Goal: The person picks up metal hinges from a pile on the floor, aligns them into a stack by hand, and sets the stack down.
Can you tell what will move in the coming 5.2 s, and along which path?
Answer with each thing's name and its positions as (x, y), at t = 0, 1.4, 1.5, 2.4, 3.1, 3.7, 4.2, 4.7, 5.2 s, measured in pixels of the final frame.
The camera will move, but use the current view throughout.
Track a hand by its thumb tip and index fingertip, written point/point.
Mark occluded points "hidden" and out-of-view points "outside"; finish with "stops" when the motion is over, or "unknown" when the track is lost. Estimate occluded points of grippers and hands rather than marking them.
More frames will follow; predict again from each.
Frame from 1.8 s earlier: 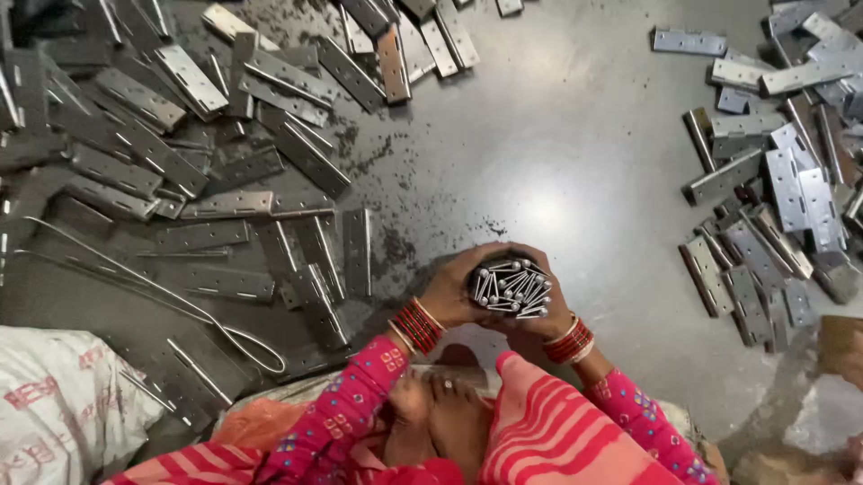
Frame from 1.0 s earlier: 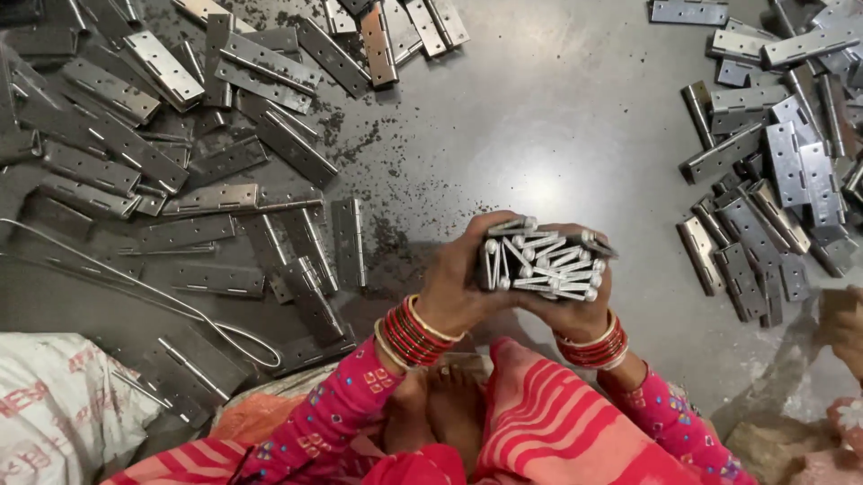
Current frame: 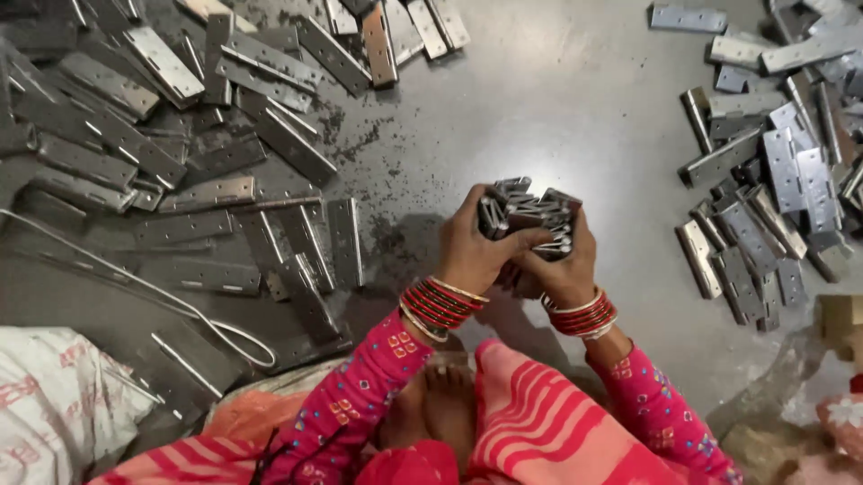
bundle of steel hinges: (527, 222) (845, 201) outside hidden hidden hidden hidden hidden hidden
bundle of steel hinges: hidden hidden hidden (402, 269) (357, 245) (310, 265) (311, 255) (294, 265) (287, 256)
left hand: (545, 235)/(511, 199) (711, 339)/(743, 272) (647, 332)/(664, 277) (320, 377)/(320, 354) (326, 342)/(318, 336) (247, 279)/(248, 267) (245, 279)/(223, 259) (287, 264)/(258, 256) (296, 261)/(259, 251)
right hand: (511, 248)/(544, 207) outside/(856, 322) outside (393, 281)/(406, 257) (350, 256)/(366, 246) (305, 302)/(322, 240) (316, 285)/(337, 246) (289, 264)/(306, 250) (281, 269)/(289, 261)

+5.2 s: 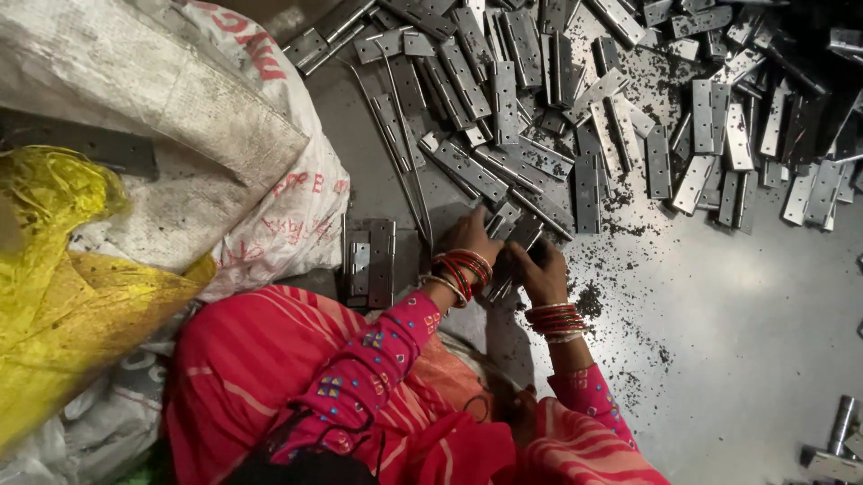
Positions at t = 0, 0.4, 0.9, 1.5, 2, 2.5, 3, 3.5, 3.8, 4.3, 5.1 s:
bundle of steel hinges: (510, 236) (507, 210) (483, 78) (479, 82) (482, 91) (492, 96) (561, 96) (550, 134) (560, 131) (735, 221) (687, 272)
left hand: (502, 242)/(481, 210) (504, 217)/(487, 200) (481, 89)/(439, 73) (486, 84)/(428, 75) (482, 109)/(442, 94) (495, 126)/(445, 109) (554, 132)/(528, 72) (543, 167)/(535, 107) (543, 159)/(542, 116) (691, 240)/(718, 183) (666, 298)/(693, 243)
right hand: (514, 244)/(516, 242) (514, 221)/(515, 211) (497, 80)/(522, 72) (494, 68)/(534, 99) (487, 90)/(522, 92) (499, 107)/(509, 116) (560, 133)/(579, 97) (528, 171)/(575, 93) (536, 154)/(557, 126) (674, 244)/(728, 202) (665, 289)/(700, 268)

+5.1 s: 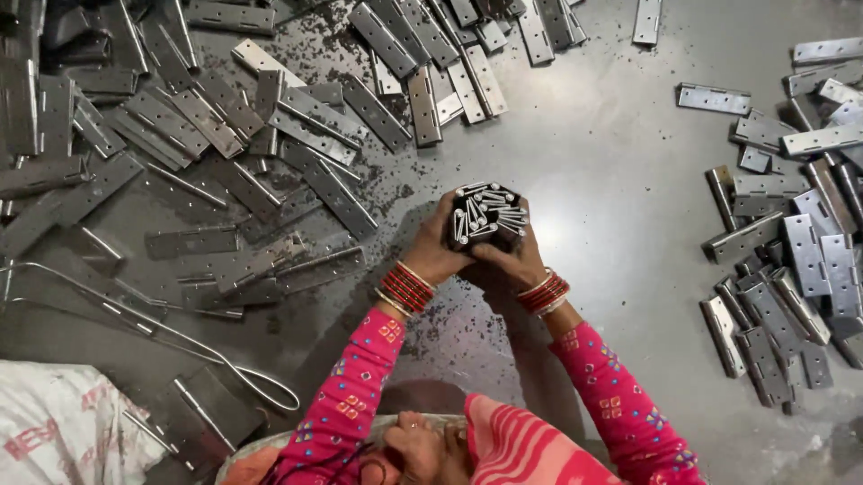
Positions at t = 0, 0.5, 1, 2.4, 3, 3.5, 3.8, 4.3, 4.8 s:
bundle of steel hinges: (487, 217) (535, 178) (525, 214) (552, 226) (609, 252) (573, 245) (619, 273) (583, 245) (782, 330)
left hand: (487, 252)/(469, 191) (528, 227)/(499, 151) (518, 245)/(513, 163) (535, 251)/(547, 196) (583, 272)/(605, 189) (559, 254)/(568, 216) (587, 288)/(610, 215) (549, 277)/(555, 236) (784, 356)/(784, 326)
right hand: (479, 247)/(499, 200) (538, 206)/(535, 184) (518, 269)/(539, 179) (532, 260)/(551, 210) (573, 292)/(623, 212) (556, 266)/(589, 227) (574, 296)/(638, 232) (557, 270)/(570, 247) (799, 346)/(768, 308)

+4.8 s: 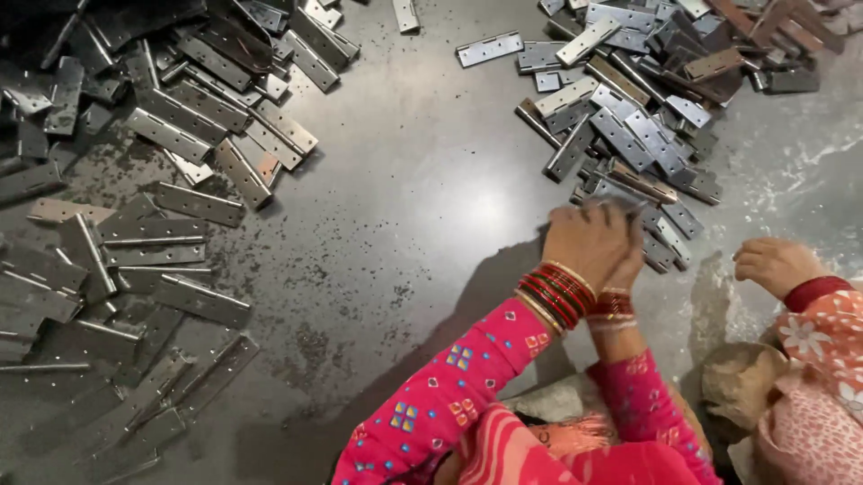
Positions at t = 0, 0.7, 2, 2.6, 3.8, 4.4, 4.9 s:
bundle of steel hinges: hidden hidden (203, 326) (213, 341) (181, 336) (24, 249) (53, 270)
left hand: (606, 242)/(597, 216) (374, 371)/(360, 337) (136, 399)/(128, 390) (137, 412)/(118, 391) (126, 395)/(75, 388) (15, 254)/(9, 272) (19, 278)/(5, 301)
right hand: (638, 219)/(605, 199) (471, 202)/(469, 191) (218, 334)/(221, 314) (238, 350)/(227, 322) (201, 341)/(196, 315) (25, 240)/(58, 229) (47, 257)/(61, 221)

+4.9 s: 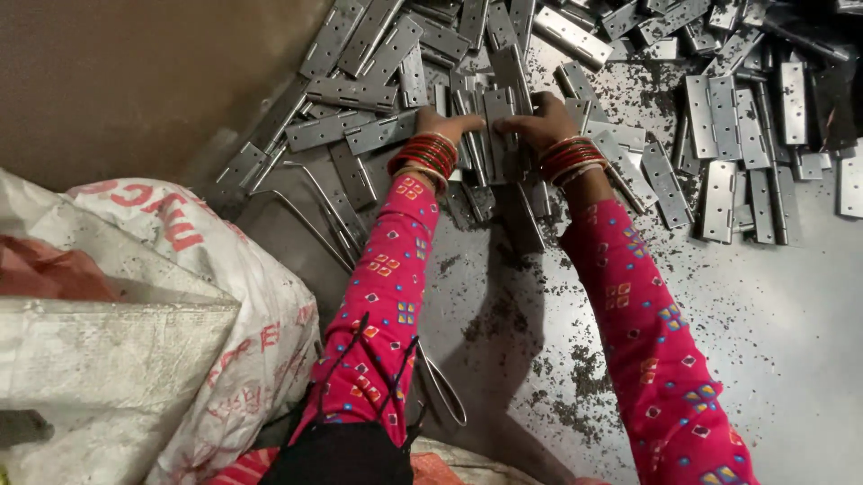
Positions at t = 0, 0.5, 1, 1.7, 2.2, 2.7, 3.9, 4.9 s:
bundle of steel hinges: (488, 132) (498, 177) (568, 255) (522, 307) (565, 309) (561, 319) (659, 474) outside
left hand: (482, 122)/(432, 111) (485, 184)/(455, 147) (529, 303)/(509, 209) (496, 335)/(510, 263) (541, 341)/(538, 268) (534, 351)/(545, 277) (688, 458)/(651, 428) (585, 428)/(578, 419)
right hand: (503, 123)/(531, 104) (506, 191)/(538, 147) (550, 315)/(599, 230) (512, 364)/(526, 274) (551, 350)/(561, 303) (549, 389)/(584, 296) (715, 473)/(673, 427) outside

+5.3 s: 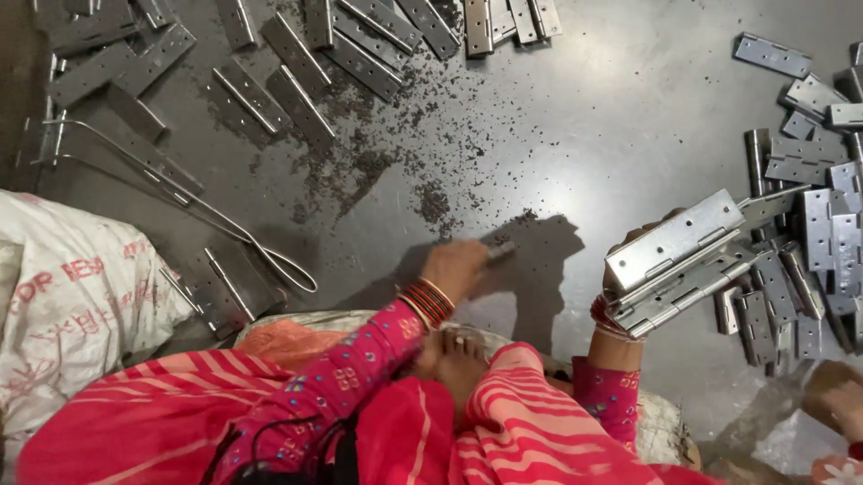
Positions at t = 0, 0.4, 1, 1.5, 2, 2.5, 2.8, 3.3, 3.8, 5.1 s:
bundle of steel hinges: (681, 263) (669, 265) (647, 270) (617, 270) (584, 266) (526, 261) (517, 240) (457, 217) (457, 204) (448, 214)
single steel hinge: (496, 253) (498, 223) (364, 125) (506, 235) (406, 246) (472, 228) (469, 207) hidden hidden hidden
left hand: (475, 272)/(476, 262) (491, 241)/(483, 236) (380, 137)/(365, 138) (514, 256)/(512, 246) (390, 242)/(374, 237) (485, 249)/(472, 227) (489, 254)/(469, 205) (447, 247)/(441, 194) (454, 236)/(440, 194) (439, 244)/(442, 190)
right hand: (644, 277)/(611, 240) (672, 283)/(641, 244) (702, 300)/(673, 258) (674, 270)/(641, 228) (651, 265)/(617, 222) (576, 244)/(545, 218) (550, 236)/(528, 217) (449, 258)/(473, 197) (453, 232)/(467, 194) (448, 249)/(467, 181)

